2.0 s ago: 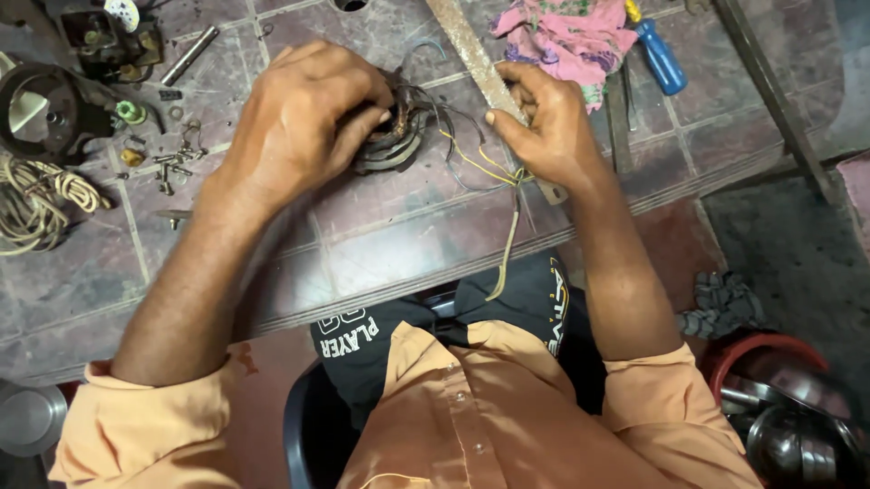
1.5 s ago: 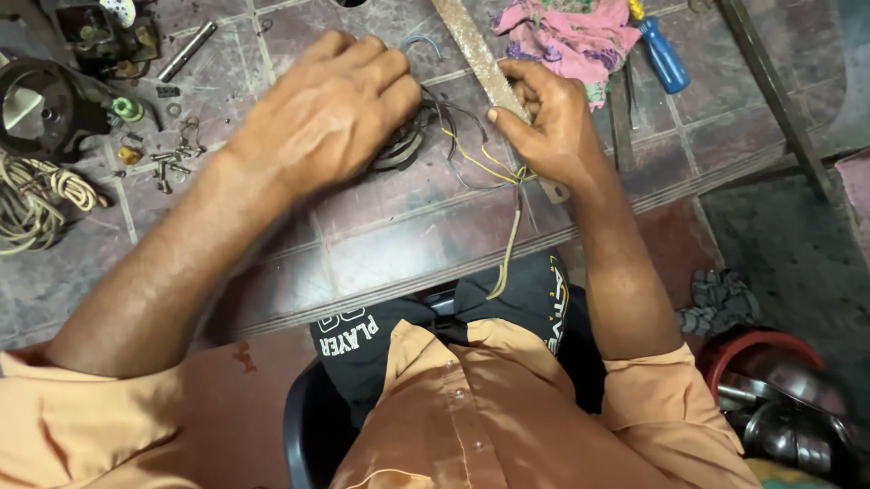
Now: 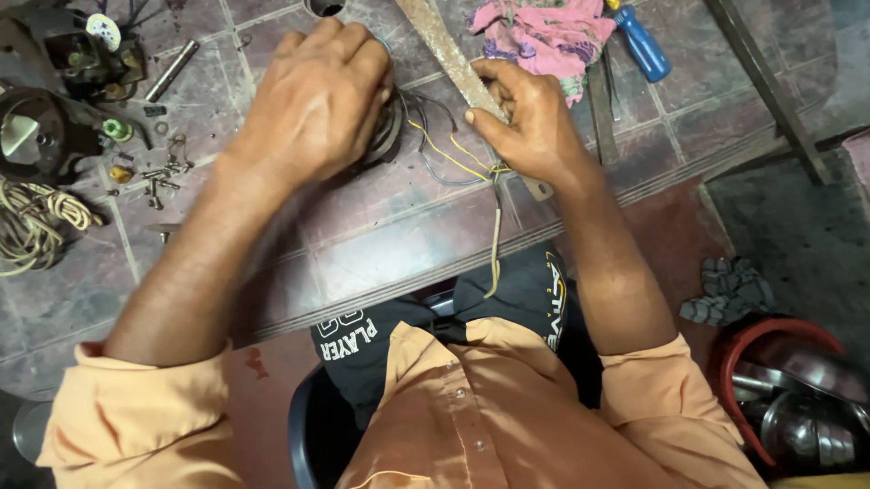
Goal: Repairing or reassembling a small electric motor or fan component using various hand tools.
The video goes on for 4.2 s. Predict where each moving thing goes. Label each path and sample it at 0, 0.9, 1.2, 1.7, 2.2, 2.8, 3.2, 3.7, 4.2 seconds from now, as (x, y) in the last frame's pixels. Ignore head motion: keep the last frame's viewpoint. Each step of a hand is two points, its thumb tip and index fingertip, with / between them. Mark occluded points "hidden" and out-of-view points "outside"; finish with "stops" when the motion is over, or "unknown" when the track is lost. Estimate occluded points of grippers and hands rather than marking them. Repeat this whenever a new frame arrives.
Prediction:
round motor stator with copper coils and wires: (364, 122) (363, 126) (363, 125) (363, 122) (363, 122) (363, 121) (361, 119) (334, 100) (360, 123)
left hand: (385, 91)/(375, 78) (351, 83)/(347, 73) (367, 104)/(367, 86) (379, 72)/(389, 60) (357, 87)/(334, 60) (364, 111)/(351, 102) (350, 83)/(340, 92) (285, 58)/(289, 81) (346, 94)/(329, 97)

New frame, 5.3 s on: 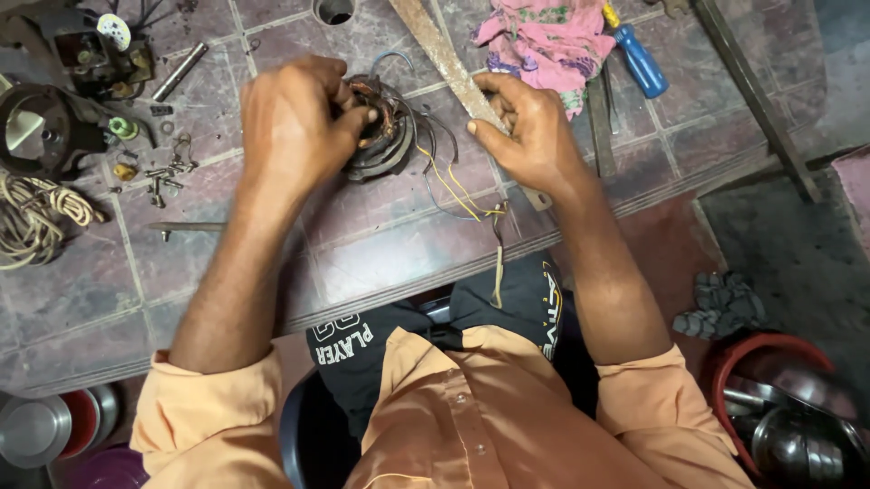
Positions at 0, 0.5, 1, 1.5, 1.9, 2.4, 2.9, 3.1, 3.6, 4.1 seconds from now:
left hand: (361, 116)/(342, 110) (326, 118)/(322, 108) (386, 123)/(364, 121) (365, 116)/(354, 114) (282, 90)/(303, 105) (375, 115)/(365, 110) (351, 89)/(361, 104) (346, 81)/(353, 95) (227, 51)/(247, 65) (95, 164)/(82, 140)

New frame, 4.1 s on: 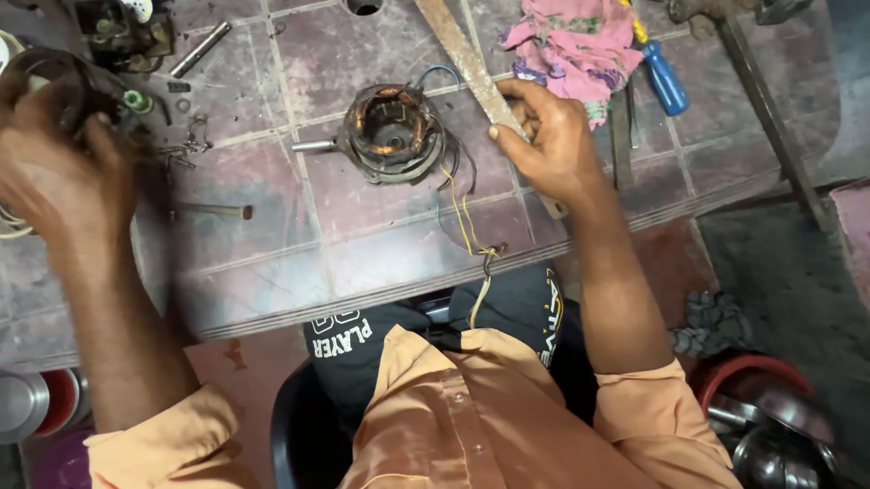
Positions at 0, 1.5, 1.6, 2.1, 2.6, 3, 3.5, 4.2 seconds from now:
left hand: (94, 133)/(82, 106) (410, 164)/(406, 144) (410, 164)/(405, 149) (395, 146)/(389, 135) (387, 122)/(378, 112) (366, 119)/(367, 112) (407, 162)/(399, 152) (411, 162)/(403, 155)

